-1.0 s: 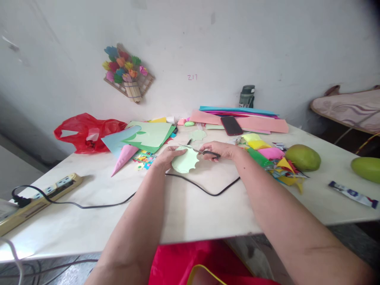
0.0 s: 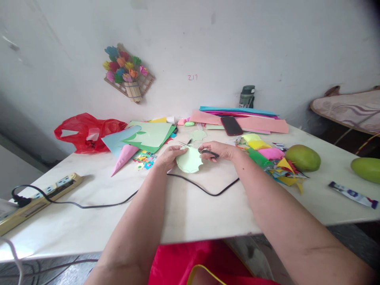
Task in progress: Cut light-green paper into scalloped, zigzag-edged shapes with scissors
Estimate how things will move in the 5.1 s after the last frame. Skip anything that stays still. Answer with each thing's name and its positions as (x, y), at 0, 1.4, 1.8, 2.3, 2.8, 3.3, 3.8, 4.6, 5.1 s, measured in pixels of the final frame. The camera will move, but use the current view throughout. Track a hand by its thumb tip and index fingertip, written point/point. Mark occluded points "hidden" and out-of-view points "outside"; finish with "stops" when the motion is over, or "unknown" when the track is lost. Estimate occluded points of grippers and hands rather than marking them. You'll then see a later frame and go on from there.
black-handled scissors: (202, 151) (202, 151) (202, 151) (202, 150) (202, 150) (202, 150) (202, 150) (202, 140) (205, 136)
right hand: (200, 155)/(198, 154) (199, 159)/(201, 156) (199, 158)/(201, 157) (198, 158)/(198, 156) (199, 157)/(201, 155) (200, 155)/(200, 154) (197, 157)/(200, 157) (198, 151)/(199, 144) (198, 144)/(201, 136)

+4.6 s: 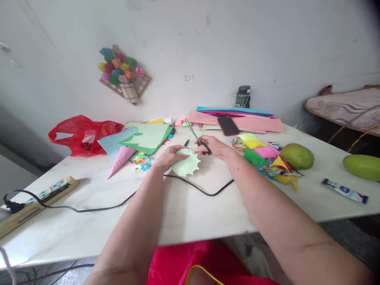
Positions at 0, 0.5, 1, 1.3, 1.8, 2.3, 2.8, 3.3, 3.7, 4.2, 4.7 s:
light-green scalloped paper piece: (186, 164) (188, 154) (182, 150) (179, 148) (179, 150) stops
black-handled scissors: (199, 141) (201, 136) (201, 143) (204, 147) (203, 151) stops
left hand: (189, 157)/(189, 150) (187, 152)/(187, 149) (182, 148)/(182, 146) (179, 148)/(178, 145) (178, 147)/(178, 148) (179, 148)/(178, 148) (179, 148)/(178, 149) (178, 146)/(179, 148) (177, 145)/(178, 148) (177, 145)/(178, 148) (180, 150)/(178, 146)
right hand: (195, 151)/(195, 145) (195, 144)/(197, 137) (196, 148)/(200, 148) (201, 153)/(206, 154) (200, 158)/(205, 159) (199, 159)/(206, 159) (199, 159)/(206, 160) (199, 160)/(205, 160) (199, 160)/(204, 160) stops

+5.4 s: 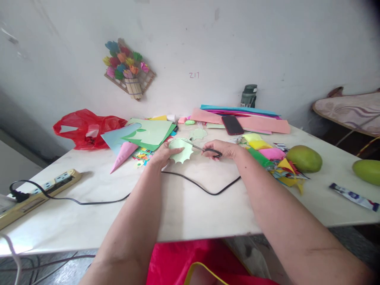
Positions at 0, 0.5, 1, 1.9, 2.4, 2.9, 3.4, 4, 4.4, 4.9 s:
light-green scalloped paper piece: (181, 150) (181, 153) (180, 153) (182, 156) (182, 157) (183, 157) (184, 157) (186, 154) stops

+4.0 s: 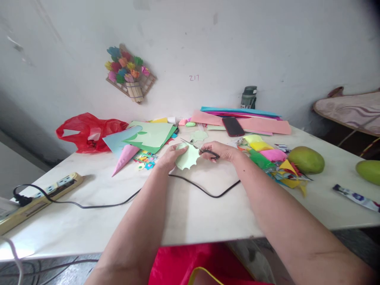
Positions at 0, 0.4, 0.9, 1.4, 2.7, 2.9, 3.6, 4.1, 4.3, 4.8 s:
right hand: (203, 156)/(200, 157) (201, 156)/(201, 156) (198, 157)/(202, 156) (195, 156)/(201, 155) (200, 156)/(201, 158) (202, 158)/(202, 159) (199, 158)/(200, 160) (197, 156)/(201, 158) (195, 155)/(200, 158) (193, 156)/(200, 156)

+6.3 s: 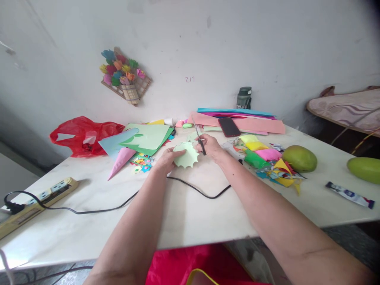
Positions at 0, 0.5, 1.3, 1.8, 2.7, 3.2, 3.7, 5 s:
light-green scalloped paper piece: (186, 155) (185, 154) (185, 153) (188, 157) (177, 142) stops
black-handled scissors: (201, 139) (204, 137) (199, 145) (199, 142) (203, 146) (201, 150) (198, 151) (197, 152)
left hand: (186, 150)/(186, 148) (185, 149)/(184, 148) (184, 148)/(182, 148) (187, 151)/(186, 150) (178, 143)/(175, 141) (176, 144)/(171, 142) (178, 144)/(172, 142) (179, 144)/(174, 143)
right hand: (194, 148)/(196, 141) (198, 146)/(200, 140) (197, 153)/(194, 143) (197, 151)/(193, 141) (197, 151)/(203, 152) (196, 154)/(202, 157) (195, 156)/(201, 157) (196, 157)/(200, 158)

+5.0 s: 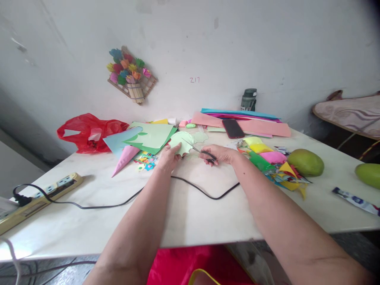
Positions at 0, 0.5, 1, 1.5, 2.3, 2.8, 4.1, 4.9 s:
light-green scalloped paper piece: (182, 142) (182, 142) (181, 142) (181, 142) (181, 143) (182, 145) (180, 158) (183, 159)
left hand: (182, 143)/(178, 143) (183, 144)/(177, 143) (182, 144)/(177, 142) (181, 143)/(176, 142) (181, 145)/(177, 140) (182, 147)/(179, 143) (178, 152)/(180, 153) (184, 152)/(184, 153)

